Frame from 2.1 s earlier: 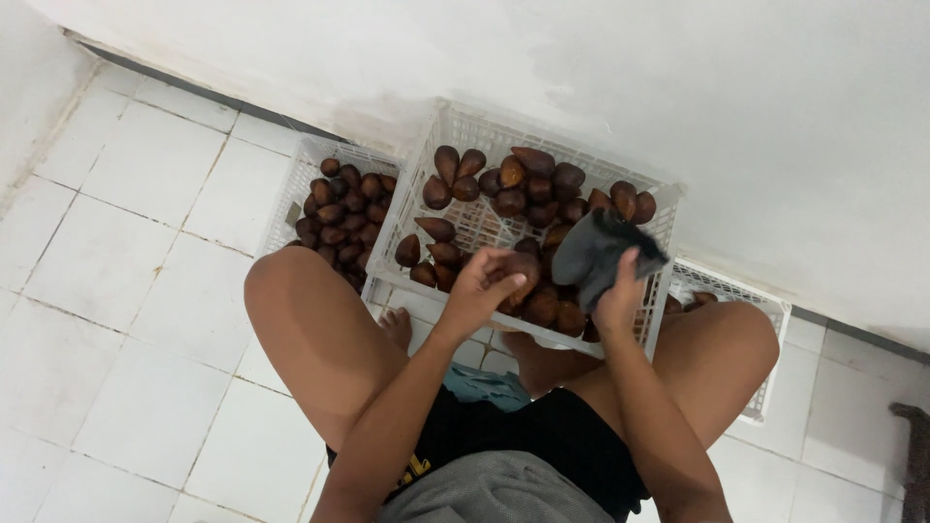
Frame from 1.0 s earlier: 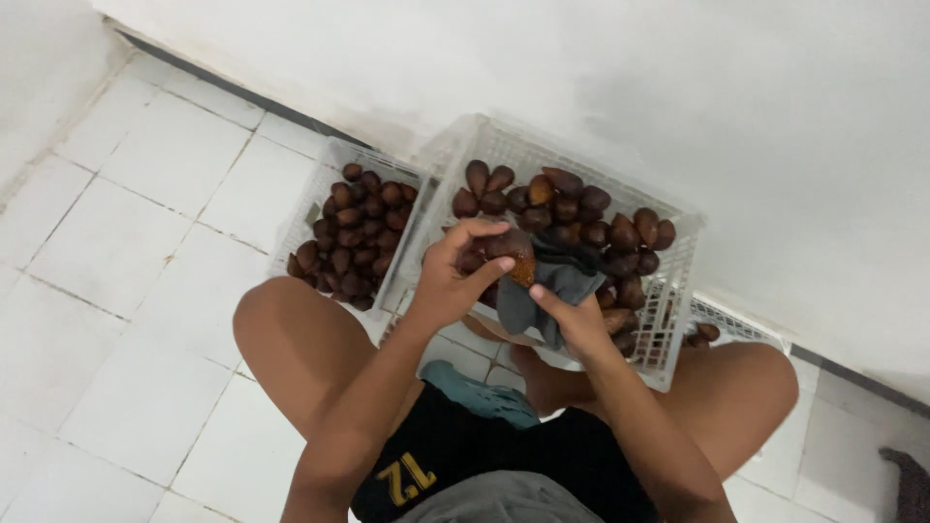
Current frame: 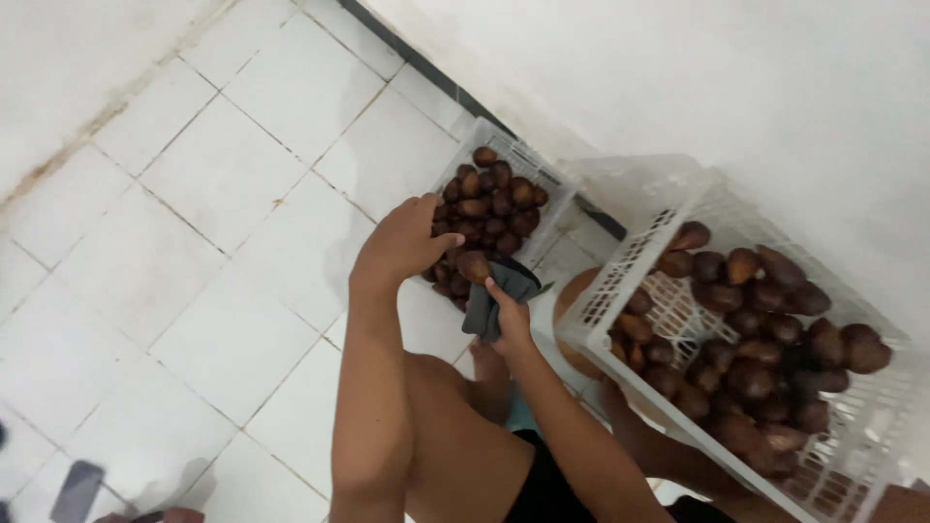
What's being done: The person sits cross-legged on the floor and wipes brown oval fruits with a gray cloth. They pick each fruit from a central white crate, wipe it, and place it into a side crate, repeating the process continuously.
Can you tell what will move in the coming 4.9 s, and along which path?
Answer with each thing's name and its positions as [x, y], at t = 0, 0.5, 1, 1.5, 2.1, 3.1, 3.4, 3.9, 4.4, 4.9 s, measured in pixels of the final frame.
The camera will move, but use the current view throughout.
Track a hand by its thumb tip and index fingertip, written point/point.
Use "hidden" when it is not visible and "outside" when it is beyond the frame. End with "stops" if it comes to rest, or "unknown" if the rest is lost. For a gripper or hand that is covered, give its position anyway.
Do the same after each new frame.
gray cloth: [496, 296] [467, 265] [469, 294] [576, 333] [900, 418] outside outside outside [822, 430] [784, 404]
brown oval fruit: [474, 266] [460, 242] hidden hidden hidden hidden hidden hidden hidden hidden
brown oval fruit: [718, 296] [718, 296] [718, 296] [718, 296] [718, 296] [711, 304] [707, 305] [793, 365] [827, 443] [777, 401]
left hand: [462, 242]/[441, 208] [463, 230]/[439, 194] [484, 222]/[463, 190] [567, 262]/[565, 267] [702, 368]/[721, 360] [710, 323]/[698, 288] [714, 322]/[701, 289] [809, 373]/[780, 341] [817, 448]/[833, 447] [796, 424]/[782, 387]
right hand: [487, 278]/[496, 282] [464, 242]/[473, 262] [464, 282]/[473, 284] [613, 317]/[585, 303] outside/[920, 395] outside outside outside [888, 411]/[806, 389] [834, 430]/[826, 386]

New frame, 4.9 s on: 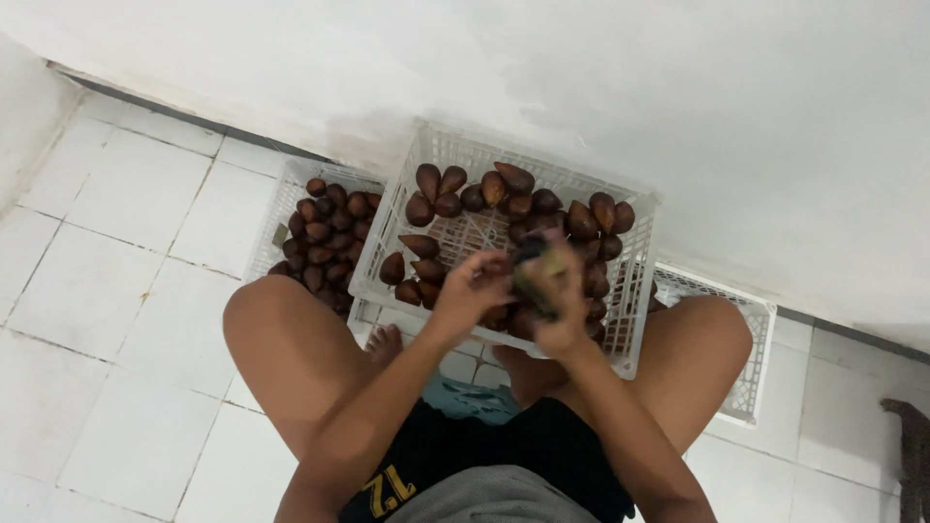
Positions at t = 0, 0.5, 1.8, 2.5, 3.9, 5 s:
gray cloth: [538, 276] [560, 275] [561, 282] [570, 281] [556, 290] [574, 271]
brown oval fruit: [519, 275] [544, 279] [529, 287] [540, 290] [544, 283] [559, 277]
left hand: [515, 283]/[509, 260] [538, 292]/[547, 268] [552, 300]/[543, 270] [545, 277]/[532, 271] [529, 293]/[564, 287] [547, 296]/[543, 262]
right hand: [567, 278]/[570, 249] [585, 238]/[546, 245] [558, 278]/[560, 250] [569, 268]/[560, 271] [578, 259]/[561, 259] [610, 254]/[570, 245]

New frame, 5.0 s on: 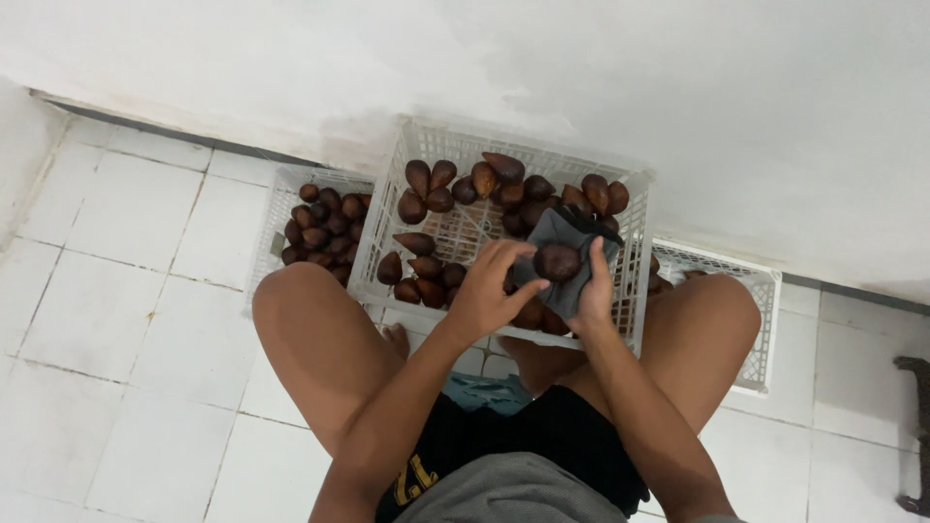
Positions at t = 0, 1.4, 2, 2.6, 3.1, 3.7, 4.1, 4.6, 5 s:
gray cloth: [571, 254] [565, 262] [570, 262] [575, 262] [575, 261] [538, 275] [560, 262] [587, 255] [584, 256]
brown oval fruit: [557, 261] [535, 263] [529, 254] [529, 252] [528, 252] [522, 272] [546, 283] [528, 265] [522, 267]
left hand: [544, 281]/[538, 248] [541, 281]/[527, 243] [536, 274]/[516, 233] [530, 266]/[512, 229] [526, 256]/[514, 232] [527, 265]/[534, 245] [553, 292]/[556, 259] [528, 265]/[534, 234] [531, 276]/[536, 240]
right hand: [605, 234]/[565, 228] [593, 241]/[559, 232] [603, 232]/[571, 224] [621, 233]/[577, 223] [621, 230]/[577, 221] [530, 298]/[540, 247] [600, 247]/[562, 233] [625, 235]/[595, 224] [620, 235]/[596, 224]

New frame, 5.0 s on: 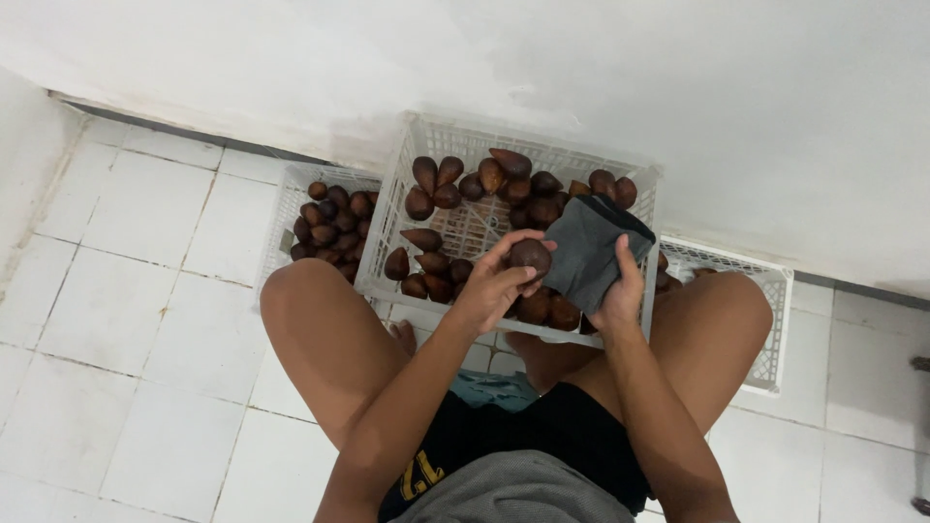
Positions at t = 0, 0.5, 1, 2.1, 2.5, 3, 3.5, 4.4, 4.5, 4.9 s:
gray cloth: [591, 250] [591, 251] [585, 252] [582, 252] [582, 252] [583, 253] [587, 252] [590, 251] [590, 250] [581, 266]
brown oval fruit: [529, 260] [524, 264] [520, 258] [514, 248] [512, 249] [513, 249] [521, 254] [520, 256] [518, 252] [539, 257]
left hand: [537, 269]/[543, 233] [533, 281]/[535, 245] [525, 276]/[526, 240] [521, 257]/[527, 224] [520, 259]/[525, 224] [521, 258]/[524, 221] [526, 267]/[536, 224] [521, 267]/[535, 235] [521, 263]/[530, 230] [548, 274]/[548, 233]
right hand: [627, 228]/[604, 218] [624, 233]/[605, 223] [618, 232]/[600, 221] [618, 234]/[602, 222] [619, 236]/[603, 225] [620, 236]/[605, 223] [619, 235]/[603, 222] [624, 229]/[599, 218] [627, 229]/[605, 220] [561, 279]/[593, 233]

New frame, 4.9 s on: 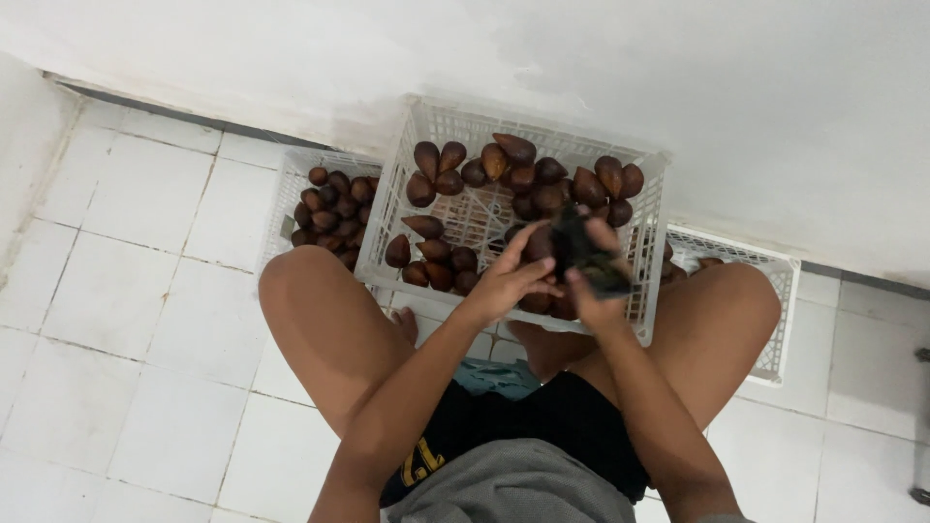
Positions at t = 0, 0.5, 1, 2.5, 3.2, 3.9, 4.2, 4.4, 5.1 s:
gray cloth: [586, 254] [563, 242] [605, 242] [570, 248] [568, 240] [580, 239] [537, 267] [556, 271] [545, 268]
brown oval fruit: [542, 245] [588, 287] [544, 247] [544, 270] [530, 253] [515, 238] [515, 249] [516, 256] [517, 280]
left hand: [551, 262]/[551, 221] [591, 317]/[600, 257] [537, 245]/[545, 236] [559, 284]/[538, 252] [524, 268]/[535, 235] [534, 245]/[506, 224] [531, 288]/[521, 240] [529, 275]/[531, 255] [517, 266]/[504, 247]
right hand: [564, 268]/[598, 220] [611, 248]/[571, 252] [641, 231]/[624, 215] [593, 252]/[575, 238] [615, 224]/[571, 213] [640, 223]/[599, 203] [513, 291]/[521, 242] [538, 267]/[537, 230] [512, 267]/[528, 274]

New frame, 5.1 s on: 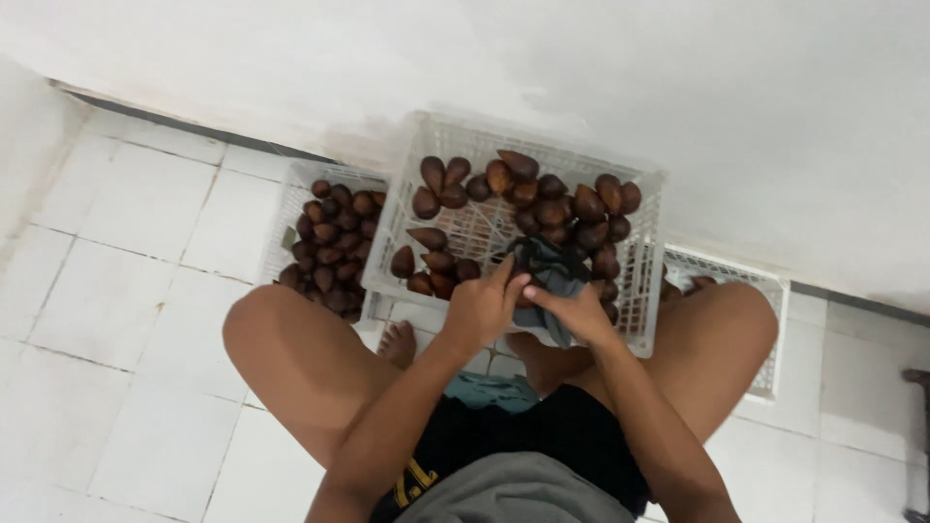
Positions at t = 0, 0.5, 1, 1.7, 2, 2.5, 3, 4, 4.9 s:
gray cloth: [552, 280] [409, 328] [369, 316] [351, 287] [327, 277] [276, 267] [573, 204] [724, 193] [543, 244]
brown oval fruit: [525, 292] [394, 339] [357, 306] [337, 269] hidden hidden hidden hidden hidden
brown oval fruit: hidden hidden hidden hidden hidden hidden hidden [562, 217] [528, 266]
left hand: [525, 277]/[512, 259] [273, 211]/[277, 173] [282, 268]/[268, 243] [267, 241]/[240, 217] [268, 240]/[246, 216] [254, 190]/[263, 219] [355, 211]/[372, 198] [567, 233]/[562, 200] [544, 271]/[527, 238]
right hand: [521, 279]/[535, 286] [403, 322]/[405, 302] [351, 294]/[364, 309] [341, 264]/[357, 280] [311, 253]/[327, 266] [269, 257]/[279, 238] [596, 186]/[586, 186] [794, 194]/[748, 179] [554, 251]/[549, 214]

